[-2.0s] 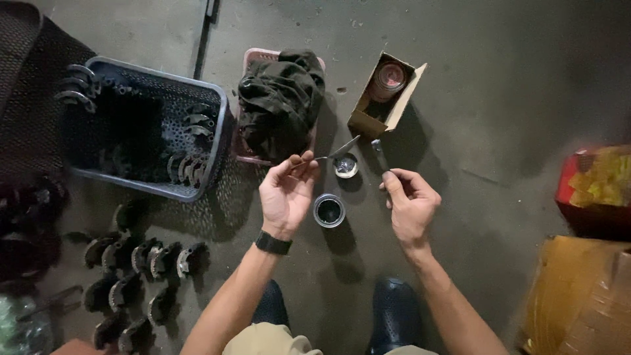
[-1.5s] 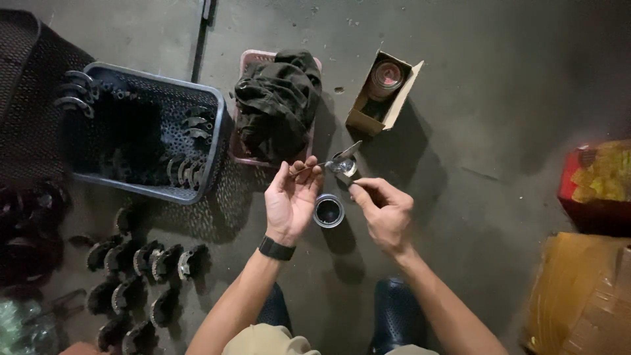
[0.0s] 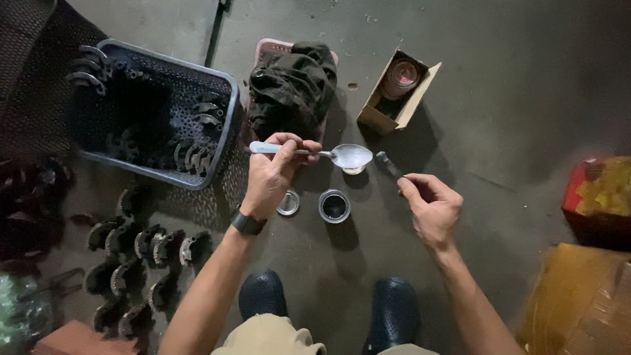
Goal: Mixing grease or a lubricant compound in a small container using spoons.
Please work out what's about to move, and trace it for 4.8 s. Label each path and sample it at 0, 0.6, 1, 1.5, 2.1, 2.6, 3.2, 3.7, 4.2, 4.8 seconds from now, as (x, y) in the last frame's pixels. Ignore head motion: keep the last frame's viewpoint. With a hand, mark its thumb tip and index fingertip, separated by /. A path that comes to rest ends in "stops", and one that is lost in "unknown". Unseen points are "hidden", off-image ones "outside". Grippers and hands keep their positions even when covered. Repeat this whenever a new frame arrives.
metal spoon: (317, 153) (316, 152) (318, 155) (315, 165) (327, 162) (325, 157) (325, 147) (325, 143) (326, 161) (327, 183)
flat metal stirring stick: (394, 172) (374, 195) (371, 195) (402, 188) (379, 188) (360, 222) (378, 193) (376, 193) (375, 171) (362, 166)
left hand: (289, 142)/(297, 141) (293, 142)/(301, 140) (300, 147)/(308, 147) (299, 127)/(307, 134) (324, 121)/(330, 133) (309, 116)/(320, 126) (327, 110)/(321, 127) (327, 105)/(324, 124) (339, 103)/(336, 111) (317, 214)/(328, 196)
right hand: (404, 180)/(404, 176) (379, 204)/(378, 197) (382, 196)/(381, 191) (411, 200)/(408, 192) (387, 197)/(384, 191) (371, 221)/(369, 216) (390, 199)/(389, 192) (391, 199)/(390, 192) (386, 181)/(387, 174) (373, 179)/(369, 173)

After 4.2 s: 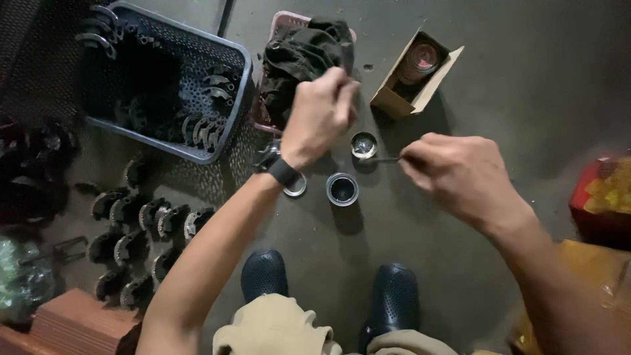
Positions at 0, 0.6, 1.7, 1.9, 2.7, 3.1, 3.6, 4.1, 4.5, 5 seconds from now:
metal spoon: (340, 146) (339, 168) (414, 142) (398, 144) (383, 165) (361, 180) (392, 167) (437, 103) (433, 103) (434, 74)
flat metal stirring stick: (388, 160) (371, 156) (378, 165) stops
blue-labelled tin can: (342, 189) (342, 189) (342, 189) (342, 189) (342, 189) (345, 196) (349, 199) (427, 78) (407, 104) (407, 106)
round tin lid with blue logo: (296, 186) (296, 186) (296, 186) (303, 188) (346, 193) (344, 199) (348, 200) (408, 80) (408, 91) (408, 105)
dark cloth rag: (304, 61) (304, 61) (304, 61) (304, 61) (304, 61) (304, 61) (304, 61) (304, 61) (304, 61) (297, 87)
left hand: (359, 87)/(354, 95) (326, 200)/(340, 182) (292, 204)/(290, 164) (297, 197)/(312, 173) (341, 210)/(330, 172) (336, 201)/(330, 187) (344, 216)/(350, 179) (418, 97)/(400, 58) (396, 121)/(401, 87) (266, 93)/(259, 85)
right hand: (400, 171)/(402, 164) (380, 169)/(377, 163) (412, 153)/(406, 150) (397, 157)/(390, 155) (386, 181)/(384, 177) (349, 198)/(362, 191) (381, 178)/(386, 177) (417, 109)/(419, 118) (414, 115)/(419, 116) (430, 94)/(429, 88)

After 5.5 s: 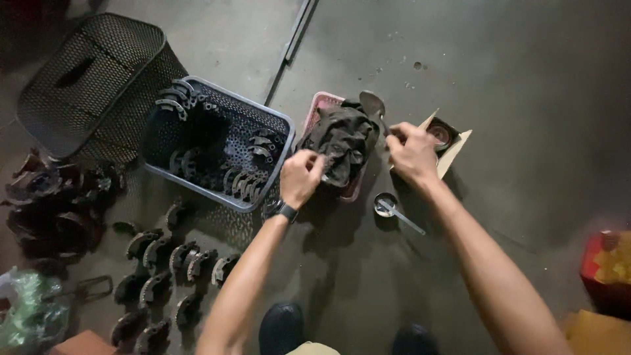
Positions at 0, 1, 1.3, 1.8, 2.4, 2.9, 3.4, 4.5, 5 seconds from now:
metal spoon: (383, 121) (390, 168) (387, 162) (380, 170) (371, 180) (397, 164) (399, 162) (360, 165) (351, 172)
dark cloth rag: (340, 143) (343, 149) (340, 152) (349, 144) (343, 145) (338, 153) (352, 147) (344, 151) (342, 154)
left hand: (323, 157)/(318, 160) (323, 113)/(315, 115) (311, 169)/(316, 166) (353, 152)/(359, 146) (326, 135)/(327, 132) (323, 186)/(324, 183) (337, 135)/(344, 128) (323, 163)/(332, 151) (333, 154)/(338, 150)
right hand: (392, 136)/(389, 132) (394, 181)/(391, 177) (389, 176)/(387, 168) (369, 175)/(365, 175) (381, 186)/(380, 186) (404, 178)/(401, 183) (405, 176)/(402, 177) (363, 173)/(357, 173) (352, 177)/(353, 179)

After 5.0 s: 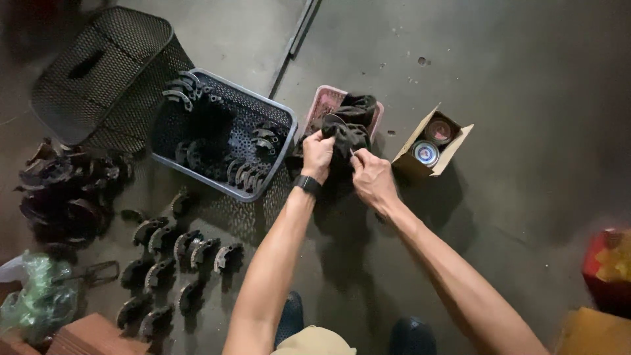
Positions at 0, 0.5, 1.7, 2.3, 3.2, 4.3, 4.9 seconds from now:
metal spoon: (352, 152) (365, 149) (359, 142) (362, 147) (361, 144) (351, 135) (355, 146)
left hand: (334, 136)/(339, 132) (340, 123)/(339, 115) (342, 123)/(341, 121) (345, 127)/(341, 124) (338, 128)/(343, 126) (341, 135)/(344, 134) (337, 130)/(344, 127)
right hand: (353, 157)/(354, 159) (368, 158)/(371, 163) (363, 152)/(364, 156) (367, 160)/(370, 165) (368, 157)/(369, 157) (353, 152)/(349, 159) (361, 158)/(360, 165)

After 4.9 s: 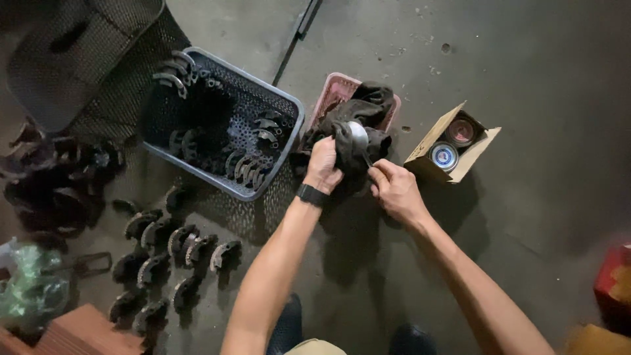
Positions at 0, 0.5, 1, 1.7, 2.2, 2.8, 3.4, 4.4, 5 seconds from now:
metal spoon: (365, 155) (389, 155) (365, 148) (366, 161) (392, 159) (376, 158) (378, 156) (392, 161) (388, 161)
dark cloth rag: (350, 136) (342, 132) (355, 141) (356, 137) (344, 140) (350, 135) (357, 138) (372, 142) (359, 129)
left hand: (345, 133)/(352, 130) (311, 116)/(324, 111) (354, 151)/(359, 142) (341, 133)/(348, 135) (309, 128)/(323, 125) (338, 127)/(344, 112) (353, 151)/(361, 148) (351, 146)/(352, 141) (372, 135)/(350, 123)
right hand: (370, 169)/(369, 176) (392, 174)/(388, 184) (372, 167)/(371, 179) (373, 175)/(375, 182) (402, 171)/(400, 171) (380, 168)/(380, 167) (380, 168)/(380, 165) (404, 177)/(406, 178) (384, 167)/(389, 172)

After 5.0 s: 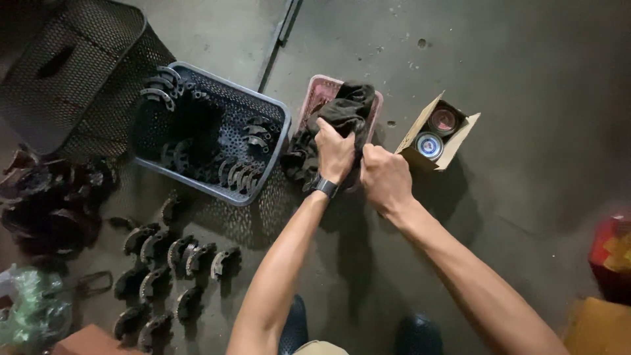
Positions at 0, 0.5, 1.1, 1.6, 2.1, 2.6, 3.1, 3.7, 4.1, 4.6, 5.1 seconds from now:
metal spoon: (365, 150) (362, 150) (358, 152) (358, 137) (366, 148) (370, 151) (446, 189) hidden hidden hidden hidden
flat metal stirring stick: (401, 208) (401, 208) (401, 208) (401, 208) (401, 208) (401, 208) (401, 208) (401, 208) (409, 222) (424, 222) (440, 233)
small round mixing cup: (386, 198) (386, 198) (386, 198) (386, 198) (386, 198) (386, 198) (386, 198) (386, 198) (390, 206) (402, 229) (398, 249)
dark cloth rag: (337, 123) (334, 136) (338, 130) (332, 133) (340, 130) (348, 133) (333, 138) (327, 142) stops
left hand: (350, 128)/(329, 119) (307, 126)/(322, 123) (326, 126)/(330, 122) (317, 131)/(326, 125) (331, 140)/(341, 136) (348, 140)/(354, 130) (315, 109)/(317, 103) (365, 193)/(373, 178) (383, 204)/(389, 183) (397, 248)/(397, 206) (358, 213)/(417, 228)
right hand: (363, 156)/(368, 161) (367, 158)/(361, 160) (361, 159)/(362, 159) (359, 146)/(352, 150) (373, 157)/(377, 159) (372, 159)/(366, 165) (462, 205)/(454, 195) (431, 140)/(432, 138) (415, 242)/(429, 219) (462, 244)/(433, 211) (483, 269)/(478, 247)

